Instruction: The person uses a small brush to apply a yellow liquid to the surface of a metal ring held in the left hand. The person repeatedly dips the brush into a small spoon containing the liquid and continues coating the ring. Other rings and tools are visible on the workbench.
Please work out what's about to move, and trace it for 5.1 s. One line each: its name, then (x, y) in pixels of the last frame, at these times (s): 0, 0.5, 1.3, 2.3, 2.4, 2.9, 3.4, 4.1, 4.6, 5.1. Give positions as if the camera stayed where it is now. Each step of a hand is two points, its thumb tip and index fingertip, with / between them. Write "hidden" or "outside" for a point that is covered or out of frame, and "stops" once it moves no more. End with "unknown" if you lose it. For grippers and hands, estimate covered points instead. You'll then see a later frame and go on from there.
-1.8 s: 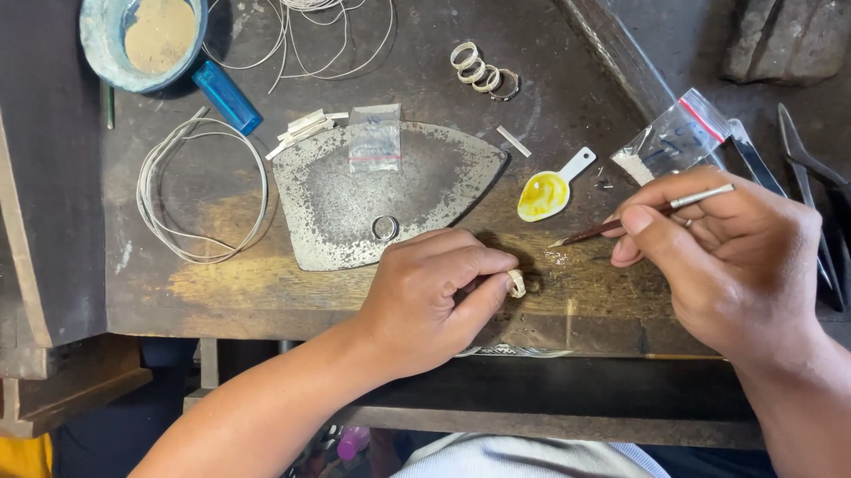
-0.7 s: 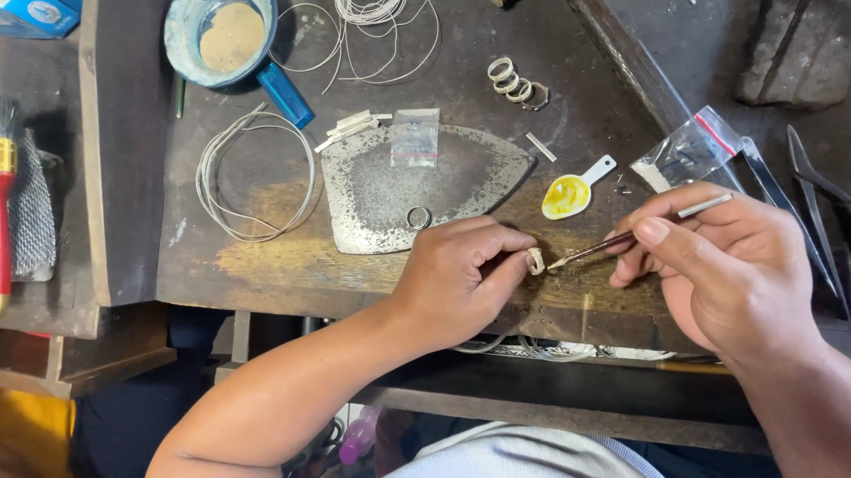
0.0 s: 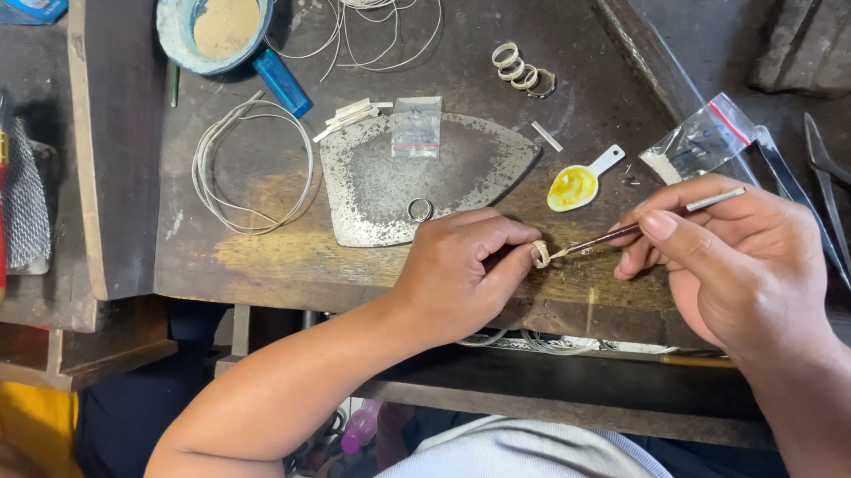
right hand: (646, 220)/(637, 227) (641, 234)/(632, 225) (645, 234)/(633, 222) (646, 210)/(643, 215) (643, 211)/(639, 215) (657, 222)/(645, 222) (644, 239)/(632, 224) (643, 238)/(629, 225) stops

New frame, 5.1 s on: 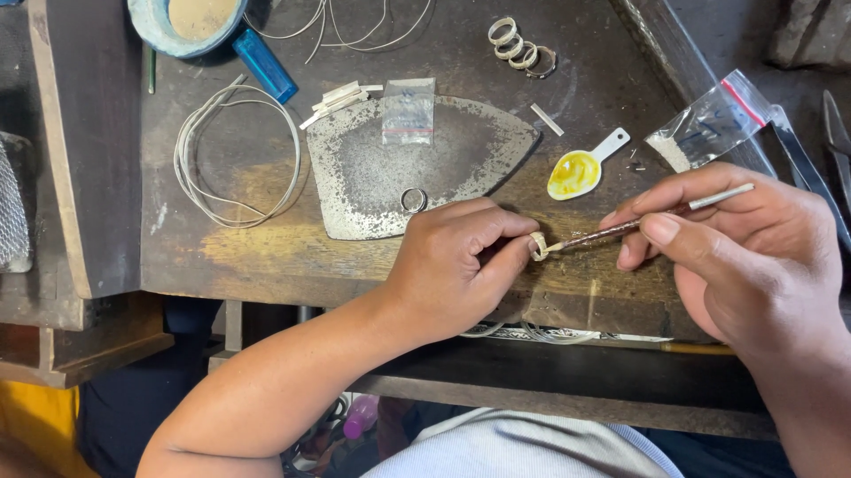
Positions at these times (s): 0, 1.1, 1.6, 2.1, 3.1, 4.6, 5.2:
thin brown brush with white end: (645, 220) (685, 181) (697, 183) (692, 193) (693, 163) (685, 238) (665, 246)
silver ring: (537, 246) (541, 263) (509, 282) (517, 275) (565, 222) (549, 206) (550, 206)
left hand: (529, 235)/(536, 238) (533, 255)/(552, 245) (513, 279)/(517, 259) (512, 270)/(513, 253) (568, 243)/(557, 243) (542, 218)/(538, 237) (535, 220)/(541, 229)
right hand: (647, 223)/(636, 213) (691, 171)/(686, 168) (693, 175)/(690, 171) (695, 184)/(695, 180) (694, 163)/(684, 158) (691, 234)/(687, 230) (654, 239)/(656, 235)

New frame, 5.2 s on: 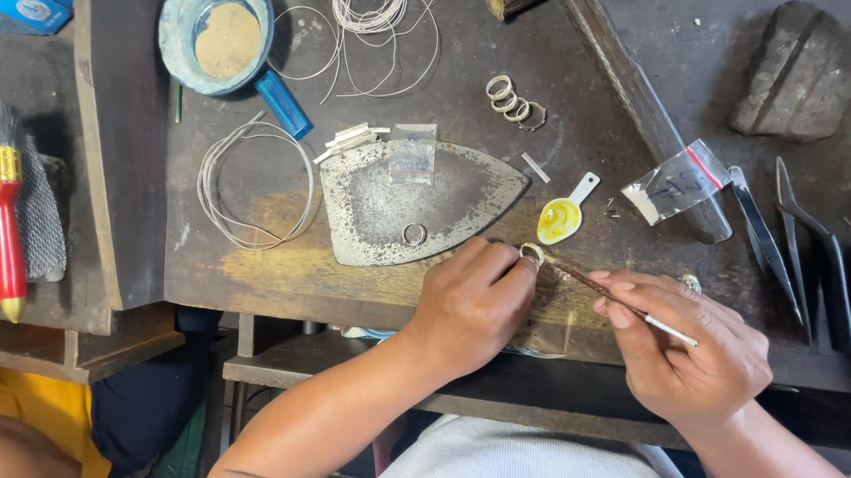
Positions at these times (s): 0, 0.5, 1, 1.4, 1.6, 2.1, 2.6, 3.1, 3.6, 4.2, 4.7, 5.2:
thin brown brush with white end: (621, 300) (635, 298) (635, 242) (642, 246) (647, 262) (619, 290) (618, 291) (646, 267) (635, 243) (632, 289) (621, 287) (620, 287)
left hand: (517, 265)/(521, 275) (518, 264)/(525, 270) (529, 266)/(533, 262) (528, 260)/(529, 264) (524, 262)/(522, 270) (521, 263)/(519, 270) (520, 261)/(521, 269) (528, 263)/(529, 263) (532, 265)/(535, 263) (527, 262)/(528, 263) stops
right hand: (612, 294)/(614, 290) (634, 292)/(635, 287) (632, 241)/(628, 230) (640, 242)/(636, 232) (646, 258)/(642, 249) (612, 286)/(615, 280) (609, 284)/(611, 281) (642, 264)/(641, 255) (632, 240)/(631, 232) (631, 281)/(629, 280) (617, 280)/(619, 276) (615, 278)/(616, 277)

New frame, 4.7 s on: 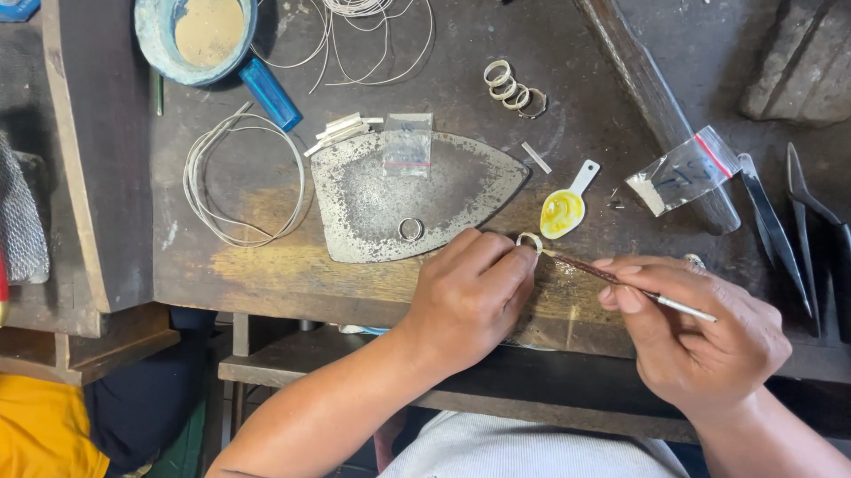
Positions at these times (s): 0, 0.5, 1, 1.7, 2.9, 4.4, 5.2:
thin brown brush with white end: (626, 284) (625, 284) (639, 290) (645, 237) (643, 312) (662, 288) (659, 283)
silver ring: (529, 244) (531, 246) (533, 246) (538, 251) (539, 256) (563, 269) (562, 268)
left hand: (526, 258)/(527, 259) (521, 258)/(528, 256) (527, 257)/(531, 257) (530, 266)/(536, 266) (531, 268)/(532, 275) (549, 274)/(555, 272) (550, 274)/(552, 274)
right hand: (622, 276)/(624, 272) (620, 275)/(621, 274) (637, 281)/(636, 278) (641, 239)/(636, 229) (646, 305)/(642, 299) (672, 282)/(664, 280) (672, 280)/(663, 275)

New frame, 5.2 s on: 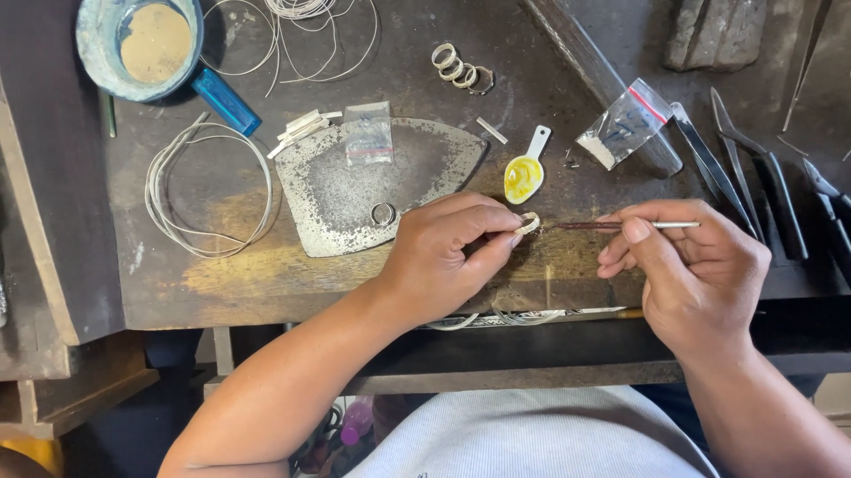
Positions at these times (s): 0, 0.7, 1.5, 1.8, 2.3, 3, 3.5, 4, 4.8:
thin brown brush with white end: (618, 226) (632, 207) (624, 207) (624, 208) (626, 208) (626, 207) (628, 209) (625, 208) (626, 217)
right hand: (628, 220)/(621, 218) (662, 194)/(642, 204) (643, 197)/(631, 202) (643, 199)/(631, 202) (647, 197)/(635, 204) (647, 195)/(630, 206) (651, 196)/(633, 208) (647, 196)/(629, 206) (644, 212)/(633, 209)

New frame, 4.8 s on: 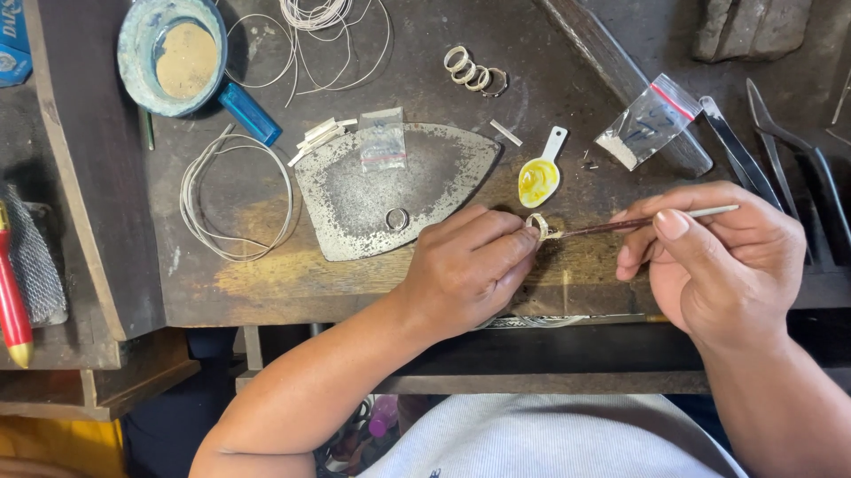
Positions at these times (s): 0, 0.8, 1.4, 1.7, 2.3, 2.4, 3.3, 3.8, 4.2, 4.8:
right hand: (659, 217)/(649, 213) (658, 218)/(646, 212) (661, 215)/(647, 212) (660, 214)/(646, 211) (674, 215)/(663, 215) (671, 211)/(667, 217) (646, 198)/(641, 210) (646, 201)/(643, 212) (648, 198)/(646, 211) (675, 206)/(667, 215)

